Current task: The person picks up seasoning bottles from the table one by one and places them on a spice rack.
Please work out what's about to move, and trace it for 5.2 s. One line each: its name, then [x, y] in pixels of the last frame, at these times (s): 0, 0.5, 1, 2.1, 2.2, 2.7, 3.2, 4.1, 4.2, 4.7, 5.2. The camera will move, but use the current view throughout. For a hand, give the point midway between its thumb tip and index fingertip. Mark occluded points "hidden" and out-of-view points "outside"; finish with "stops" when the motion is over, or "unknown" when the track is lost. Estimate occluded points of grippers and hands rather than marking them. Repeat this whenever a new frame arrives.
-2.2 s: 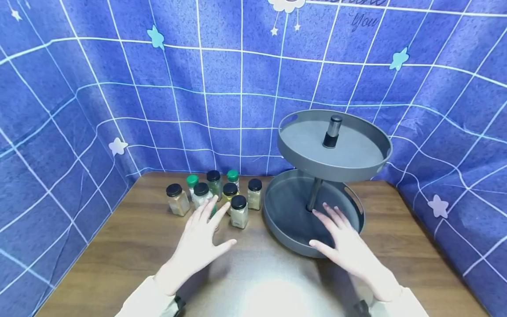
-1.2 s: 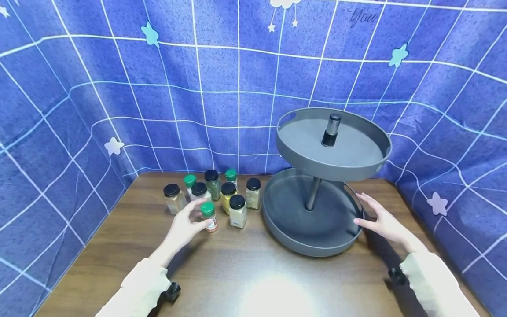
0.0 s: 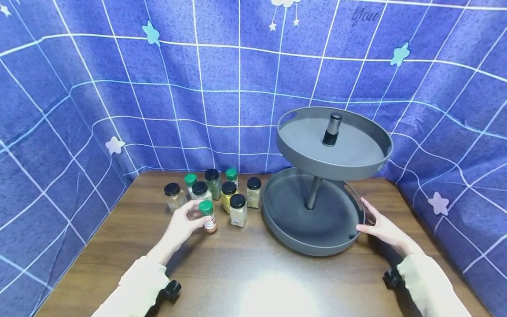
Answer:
small green-capped spice bottle with red and white label: [208, 216] [209, 212] [211, 203] [239, 179] [243, 177] [262, 171] [271, 171] [280, 181] stops
left hand: [203, 211] [204, 206] [206, 196] [235, 172] [240, 170] [259, 164] [269, 166] [276, 176] [275, 176] stops

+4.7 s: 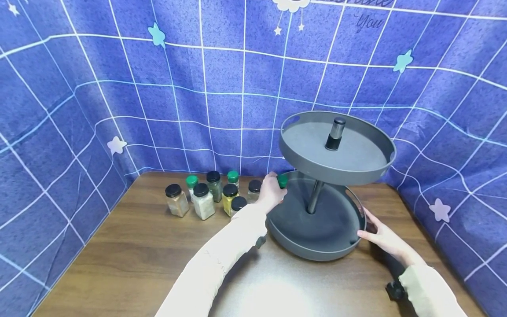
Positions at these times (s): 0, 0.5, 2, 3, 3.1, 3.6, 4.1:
left hand: [275, 183] [274, 182] [272, 164] [246, 180] [242, 182] [231, 197] [232, 207]

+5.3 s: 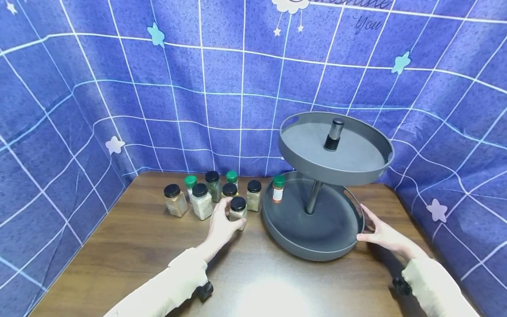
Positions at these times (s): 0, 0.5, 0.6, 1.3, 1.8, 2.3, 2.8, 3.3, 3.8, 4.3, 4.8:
black-lidded jar of beige powder: [238, 213] [239, 213] [239, 213] [239, 212] [244, 205] [254, 195] [262, 190] [271, 188] [277, 191] [277, 193] [275, 194]
left hand: [234, 210] [233, 210] [233, 209] [235, 208] [240, 200] [249, 189] [258, 185] [267, 183] [272, 186] [273, 189] [271, 190]

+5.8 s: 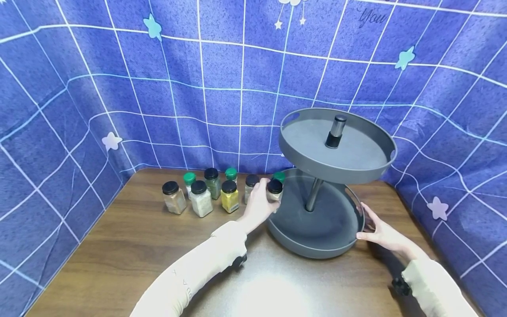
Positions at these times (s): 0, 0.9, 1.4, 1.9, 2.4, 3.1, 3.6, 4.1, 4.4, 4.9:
left hand: [269, 192] [267, 191] [259, 184] [248, 185] [236, 188] [224, 190] stops

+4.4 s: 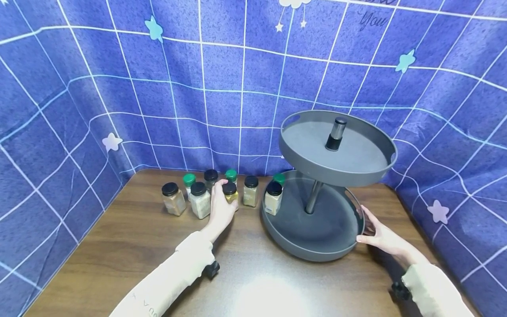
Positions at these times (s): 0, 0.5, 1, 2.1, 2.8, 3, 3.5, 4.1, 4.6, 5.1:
black-lidded jar of yellow powder: [231, 195] [231, 196] [230, 196] [231, 194] [235, 192] [238, 191] [250, 190] [269, 193] [276, 199] [280, 204]
left hand: [225, 191] [225, 190] [225, 190] [227, 187] [232, 182] [235, 181] [247, 180] [266, 183] [274, 190] [278, 196]

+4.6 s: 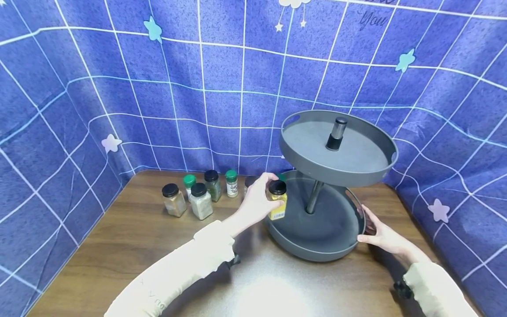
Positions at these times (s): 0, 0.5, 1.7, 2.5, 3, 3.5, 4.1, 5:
black-lidded jar of yellow powder: [277, 200] [281, 204] [279, 212] stops
left hand: [275, 191] [278, 196] [277, 207] [276, 210] [267, 219] [270, 232] [271, 236] [269, 229]

